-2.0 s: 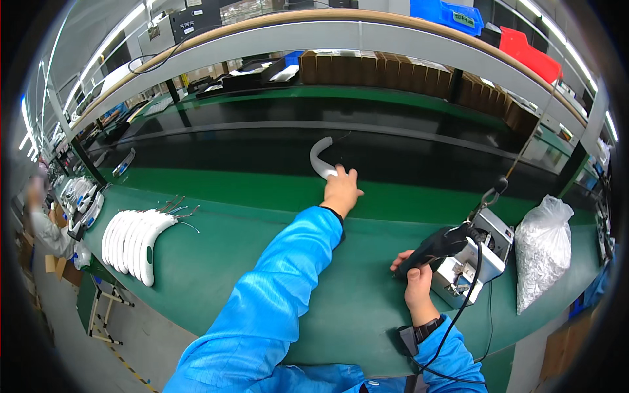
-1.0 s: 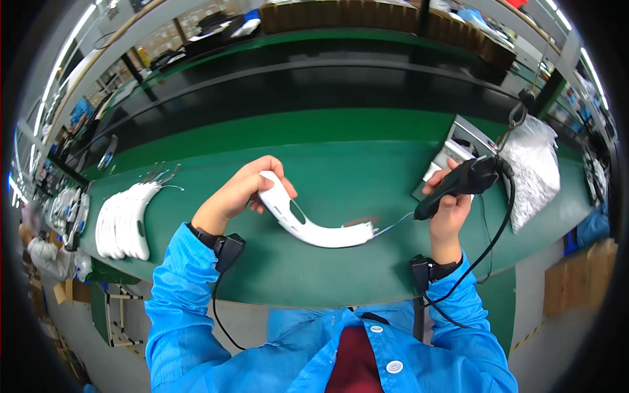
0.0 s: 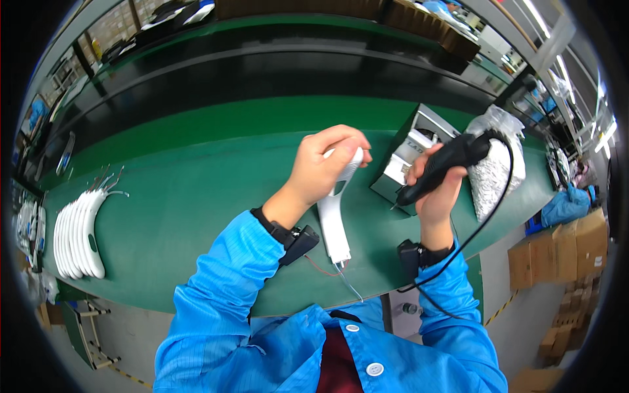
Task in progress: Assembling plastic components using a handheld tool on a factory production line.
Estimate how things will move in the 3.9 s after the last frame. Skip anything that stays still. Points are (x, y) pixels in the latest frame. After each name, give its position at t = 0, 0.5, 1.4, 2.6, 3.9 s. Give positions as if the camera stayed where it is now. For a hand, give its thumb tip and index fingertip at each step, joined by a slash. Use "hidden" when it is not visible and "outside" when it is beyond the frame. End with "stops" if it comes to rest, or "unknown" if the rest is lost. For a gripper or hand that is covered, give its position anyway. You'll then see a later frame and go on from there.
black electric screwdriver: (444, 165) (403, 188) (390, 191) (478, 159) (475, 158)
left hand: (352, 139)/(363, 147) (364, 145)/(372, 150) (366, 145)/(373, 150) (365, 148)/(370, 154) (361, 142)/(367, 147)
right hand: (467, 174)/(428, 151) (433, 214)/(379, 169) (412, 218)/(364, 179) (501, 174)/(468, 140) (498, 174)/(465, 139)

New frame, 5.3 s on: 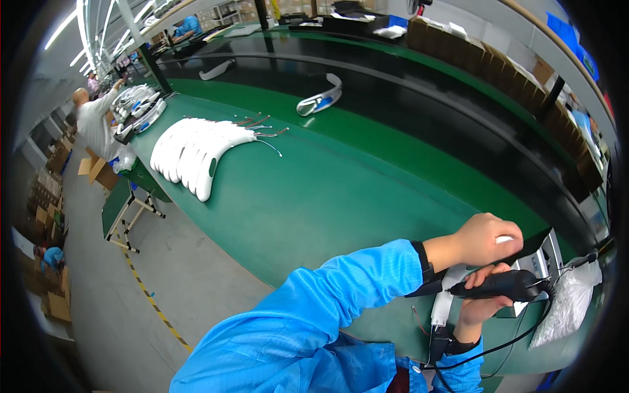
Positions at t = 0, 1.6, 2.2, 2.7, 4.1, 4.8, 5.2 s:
black electric screwdriver: (499, 286) (513, 280) (513, 279) (519, 291) (528, 277) (519, 265) (513, 289)
white curved plastic handle with wires: (451, 280) (244, 167) (231, 152) (220, 155) stops
left hand: (516, 250)/(516, 241) (227, 196)/(240, 197) (220, 192)/(222, 173) (334, 213)/(336, 192) (466, 321)/(460, 330) (454, 287)/(456, 284) (451, 295)/(449, 289)
right hand: (512, 310)/(497, 268) (521, 297)/(512, 260) (522, 294)/(514, 259) (518, 304)/(525, 269) (468, 321)/(468, 324) (528, 268)/(524, 238) (526, 301)/(520, 260)

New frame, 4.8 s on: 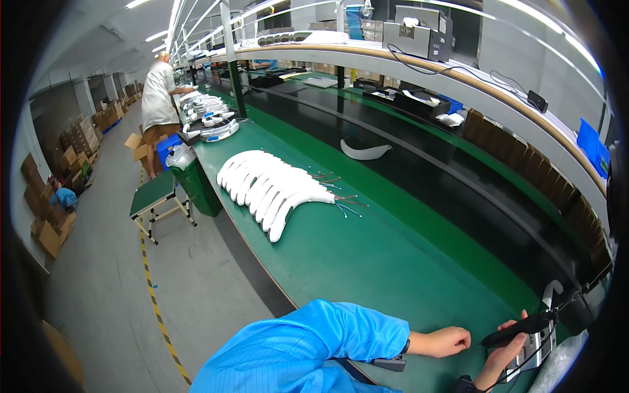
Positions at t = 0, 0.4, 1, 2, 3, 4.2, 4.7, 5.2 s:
black electric screwdriver: (518, 330) (510, 346) (509, 351) (522, 348) (532, 343) (529, 352) (515, 341) (509, 337)
white curved plastic handle with wires: (364, 153) (364, 153) (364, 153) (457, 226) (474, 294) (524, 330) (546, 296) (543, 302)
left hand: (462, 348)/(464, 345) (459, 354)/(458, 349) (456, 360)/(463, 351) (430, 219)/(441, 218) (442, 297)/(455, 286) (482, 339)/(486, 322) (507, 320)/(508, 305) (505, 313)/(504, 304)
right hand: (525, 333)/(526, 312) (519, 357)/(519, 327) (515, 364)/(516, 332) (521, 361)/(520, 336) (529, 353)/(530, 329) (522, 365)/(527, 331) (508, 358)/(508, 325) (501, 351)/(497, 324)

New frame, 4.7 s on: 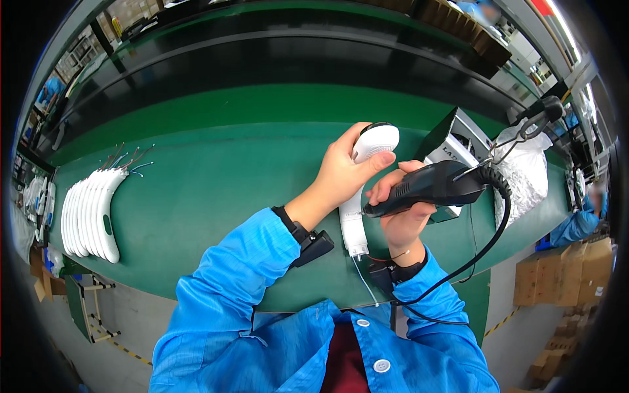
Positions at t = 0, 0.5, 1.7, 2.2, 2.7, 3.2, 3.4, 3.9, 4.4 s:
black electric screwdriver: (427, 188) (411, 181) (475, 182) (429, 192) (427, 195) (442, 177) (431, 175) (425, 174) (409, 170)
white curved plastic handle with wires: (352, 197) (391, 171) (410, 179) (350, 195) (257, 260) (204, 130) (225, 71) (241, 51) (241, 51)
left hand: (392, 155)/(381, 133) (379, 150)/(374, 134) (408, 166)/(405, 143) (386, 154)/(403, 141) (414, 162)/(405, 143) (268, 78)/(250, 62) (271, 99)/(258, 83) (361, 154)/(357, 143) (369, 180)/(368, 177)
right hand: (433, 217)/(398, 161) (412, 209)/(382, 166) (491, 194)/(465, 163) (445, 216)/(410, 174) (443, 205)/(412, 172) (453, 190)/(435, 150) (438, 187)/(423, 150) (419, 183)/(408, 148) (397, 195)/(375, 167)

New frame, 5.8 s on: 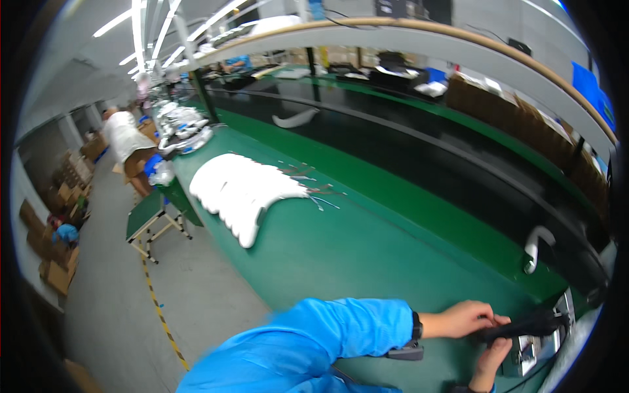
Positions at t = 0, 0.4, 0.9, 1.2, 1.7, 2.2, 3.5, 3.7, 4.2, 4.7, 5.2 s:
black electric screwdriver: (521, 327) (519, 327) (520, 325) (521, 326) (521, 325) (526, 333) (536, 358) (541, 367) (568, 348) (542, 351) (523, 347)
white curved plastic handle with wires: (295, 120) (295, 120) (295, 120) (295, 120) (295, 120) (295, 120) (469, 320) (479, 337) (521, 359) (518, 341) (504, 336)
left hand: (489, 324)/(489, 320) (490, 325)/(489, 321) (488, 325)/(490, 318) (489, 326)/(488, 319) (489, 325)/(490, 317) (397, 161)/(389, 148) (451, 274)/(464, 296) (464, 301)/(469, 301) (510, 311)/(517, 293) (533, 312)/(532, 311) (534, 316)/(533, 315)
right hand: (502, 342)/(494, 320) (505, 338)/(496, 316) (505, 336)/(497, 315) (505, 342)/(496, 318) (505, 342)/(497, 319) (509, 346)/(504, 324) (540, 364)/(542, 335) (546, 377)/(546, 349) unknown

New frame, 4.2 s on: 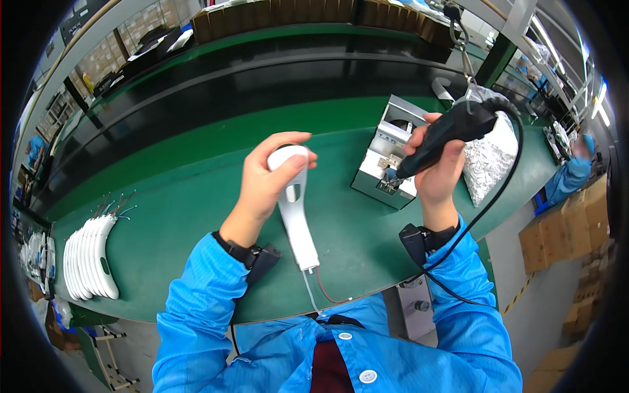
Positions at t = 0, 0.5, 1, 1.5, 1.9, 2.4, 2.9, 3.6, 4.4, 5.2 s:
black electric screwdriver: (447, 136) (407, 161) (370, 175) (368, 176) (446, 140) (412, 151) (358, 178) (367, 184) (386, 158) (362, 161)
white curved plastic handle with wires: (294, 208) (236, 167) (228, 178) (240, 186) (252, 183) (245, 193) (248, 202) (259, 234) (155, 116) (155, 116)
left hand: (303, 158)/(306, 135) (337, 137)/(347, 136) (344, 139)/(351, 139) (348, 138)/(353, 140) (345, 142)/(349, 138) (328, 132)/(348, 134) (325, 127)/(348, 134) (344, 158)/(331, 135) (251, 151)/(246, 140) (323, 187)/(315, 179)
right hand: (469, 146)/(430, 118) (429, 172)/(386, 149) (390, 197)/(346, 164) (392, 197)/(347, 168) (474, 155)/(430, 122) (434, 164)/(392, 139) (384, 196)/(336, 171) (396, 188)/(355, 160) (398, 158)/(377, 135) (360, 180)/(335, 167)

